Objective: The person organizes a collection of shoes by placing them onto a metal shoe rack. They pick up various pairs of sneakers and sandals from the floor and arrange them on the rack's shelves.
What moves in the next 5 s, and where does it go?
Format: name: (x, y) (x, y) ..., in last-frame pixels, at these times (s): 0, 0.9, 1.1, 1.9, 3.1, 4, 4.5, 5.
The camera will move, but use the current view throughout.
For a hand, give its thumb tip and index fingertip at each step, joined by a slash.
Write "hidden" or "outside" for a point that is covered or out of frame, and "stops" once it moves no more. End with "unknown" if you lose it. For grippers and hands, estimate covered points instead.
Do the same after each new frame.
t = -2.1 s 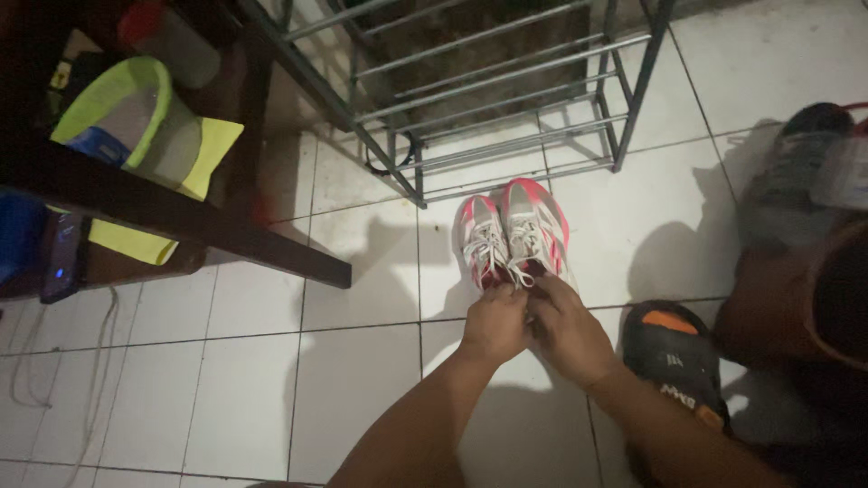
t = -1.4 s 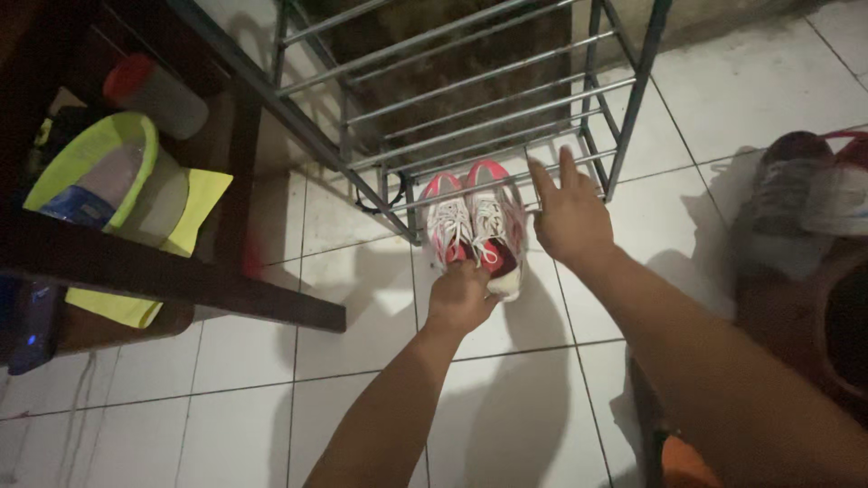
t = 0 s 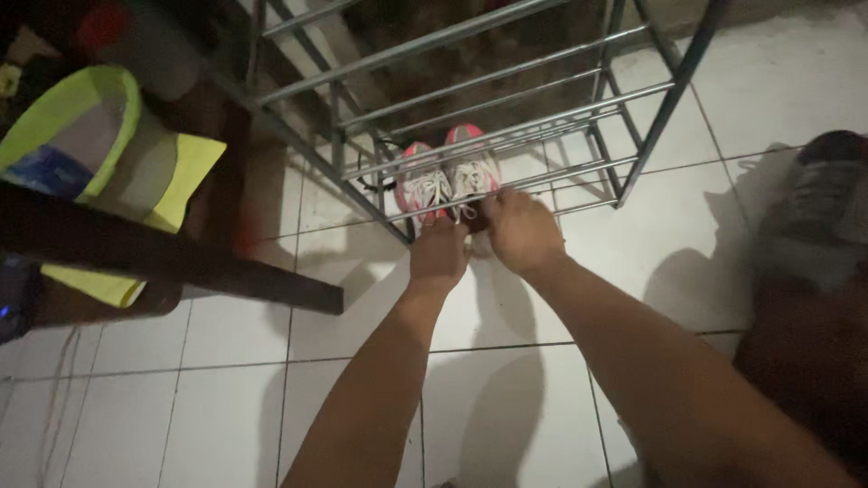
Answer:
white and pink sneaker: (472, 176) (467, 186) (468, 195) stops
left hand: (464, 246)/(465, 232) (463, 249)/(436, 221) (485, 246)/(483, 229) outside outside outside outside outside
right hand: (495, 219)/(490, 205) (467, 249)/(477, 208) (496, 251)/(499, 209) outside outside outside outside outside

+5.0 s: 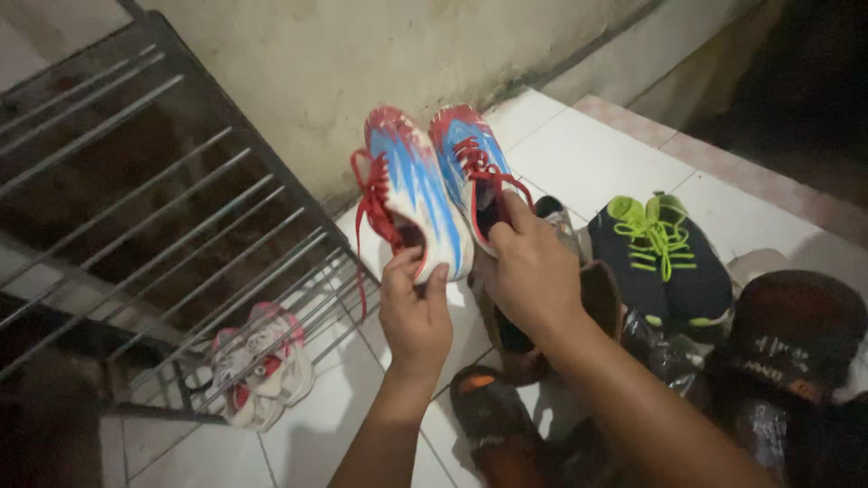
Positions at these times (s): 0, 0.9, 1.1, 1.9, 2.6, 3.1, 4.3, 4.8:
blue, red and white sports shoe: (477, 174) (413, 266) (419, 280) (398, 357) (408, 367) (378, 368) (319, 299) (329, 306)
blue, red and white sports shoe: (416, 194) (465, 233) (454, 257) (424, 340) (436, 334) (403, 314) (358, 272) (362, 272)
left hand: (444, 266)/(421, 257) (479, 333)/(482, 301) (469, 335)/(473, 306) (428, 396)/(428, 377) (420, 444)/(412, 427) (391, 434)/(384, 422) (327, 323)/(297, 311) (310, 358)/(280, 324)
right hand: (483, 255)/(500, 241) (448, 353)/(458, 343) (445, 368)/(455, 359) (436, 470)/(442, 456) (432, 404)/(437, 374) (412, 363)/(419, 359) (329, 307)/(346, 288) (355, 355)/(339, 322)

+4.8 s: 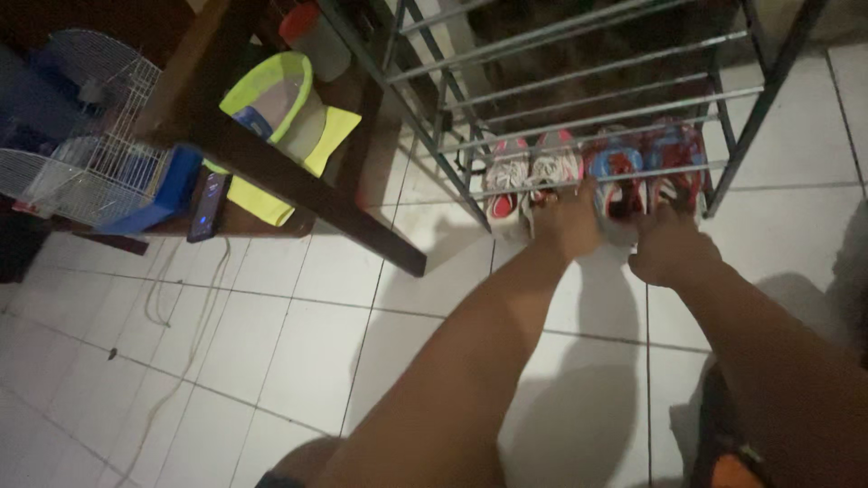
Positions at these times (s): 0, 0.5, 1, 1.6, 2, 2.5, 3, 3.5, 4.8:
black and orange slide sandal: (726, 441) (726, 441) (726, 441) (726, 441) (726, 441) (726, 441) (726, 441) (726, 441) (811, 321)
black and orange slide sandal: hidden hidden hidden hidden outside hidden hidden outside (742, 224)
left hand: (592, 227)/(585, 174) (755, 288)/(754, 209) outside outside outside outside outside (841, 248)/(822, 237) (671, 235)/(696, 247)
right hand: (637, 256)/(641, 211) (762, 301)/(771, 239) outside outside outside outside outside outside outside

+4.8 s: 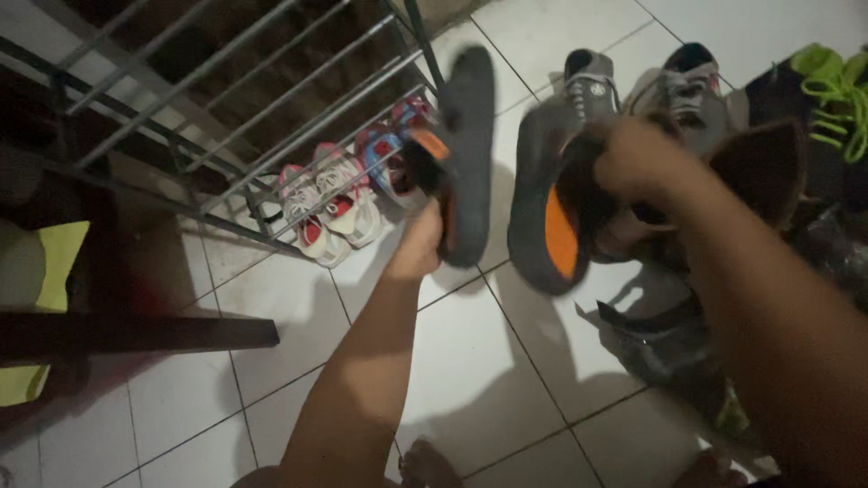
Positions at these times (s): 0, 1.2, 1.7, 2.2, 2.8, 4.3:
black and orange slide sandal: (553, 197) (549, 261) (542, 262) (411, 214) (348, 170) (331, 155)
black and orange slide sandal: (458, 156) (486, 258) (472, 272) (339, 247) (282, 199) (283, 193)
left hand: (438, 186)/(462, 185) (523, 277)/(502, 269) (507, 275)/(497, 276) (383, 217)/(366, 234) (320, 176)/(303, 188) (430, 151)/(416, 145)
right hand: (601, 168)/(592, 150) (564, 254)/(566, 252) (541, 242)/(548, 230) (404, 209)/(411, 160) (367, 226)/(384, 165) (496, 204)/(482, 182)

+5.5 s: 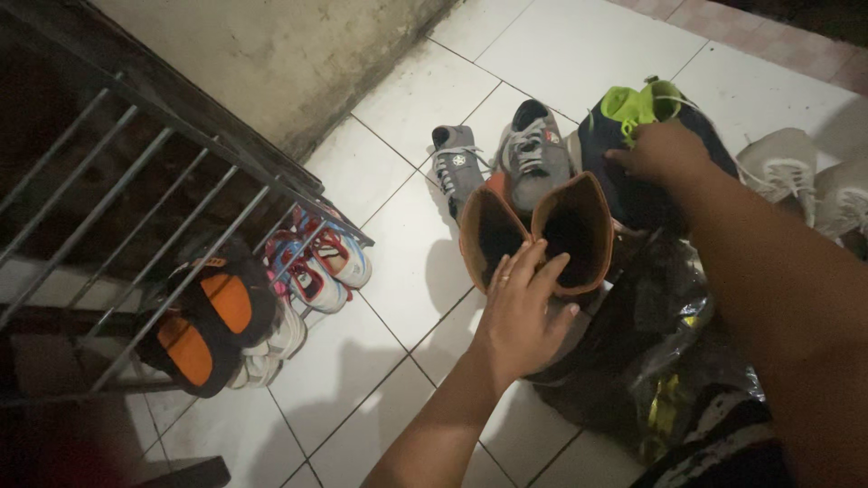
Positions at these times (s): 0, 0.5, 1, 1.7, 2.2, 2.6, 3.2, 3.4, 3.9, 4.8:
navy sneaker with neon laces: (692, 142) (668, 81) (370, 174) (293, 285) (360, 290) (390, 310) (406, 315) (408, 317) (402, 323) (256, 289)
navy sneaker with neon laces: (631, 160) (593, 90) (425, 247) (350, 284) (391, 283) (420, 305) (447, 295) (452, 291) (448, 300) (316, 301)
left hand: (571, 309)/(560, 255) (480, 217)/(466, 179) (349, 273)/(310, 224) (356, 312)/(337, 296) (411, 333)/(388, 319) (428, 350)/(410, 331) (431, 385)/(424, 351) (439, 384)/(434, 358) (443, 383)/(437, 349) (296, 323)/(255, 281)
right hand: (609, 161)/(643, 153) (592, 90)/(604, 30) (410, 258)/(402, 251) (347, 311)/(331, 296) (390, 347)/(396, 334) (406, 369)/(401, 336) (458, 360)/(461, 353) (457, 373)/(456, 360) (474, 385)/(470, 377) (370, 326)/(357, 316)

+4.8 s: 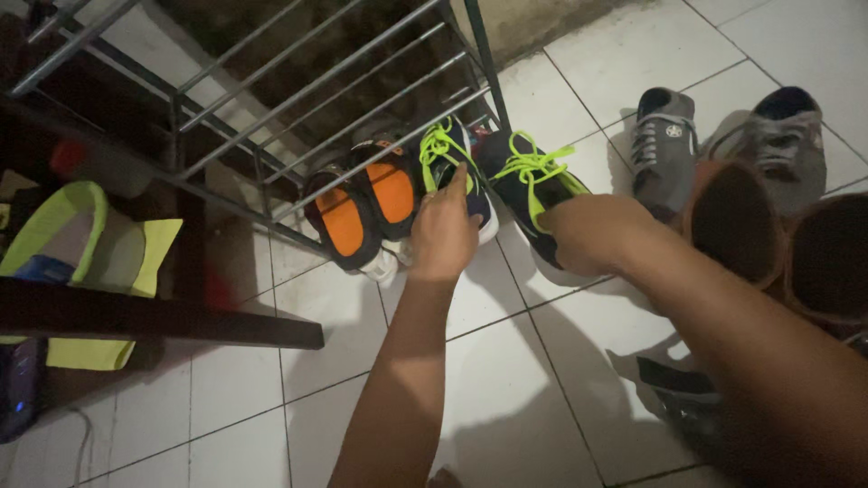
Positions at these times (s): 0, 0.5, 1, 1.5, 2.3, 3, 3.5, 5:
black and orange slide sandal: (388, 186) (388, 186) (388, 186) (388, 186) (388, 186) (401, 215) (427, 326) (472, 341)
black and orange slide sandal: (339, 217) (339, 217) (339, 217) (339, 217) (336, 208) (336, 268) (354, 348) (428, 370)
navy sneaker with neon laces: (452, 174) (455, 161) (450, 139) (443, 142) (451, 155) (451, 155) (451, 155) (378, 186)
navy sneaker with neon laces: (540, 203) (541, 201) (544, 203) (533, 193) (538, 198) (526, 191) (528, 209) (455, 198)
left hand: (479, 222)/(461, 163) (487, 208)/(463, 178) (474, 192)/(451, 177) (466, 189)/(433, 169) (381, 182)/(348, 197) (377, 225)/(367, 232) (411, 326)/(397, 317) (382, 223)/(359, 216)
right hand: (573, 252)/(550, 238) (578, 263)/(551, 240) (581, 263)/(551, 238) (573, 266)/(545, 232) (582, 268)/(552, 235) (557, 265)/(534, 237) (554, 275)/(550, 243) (469, 279)/(467, 253)

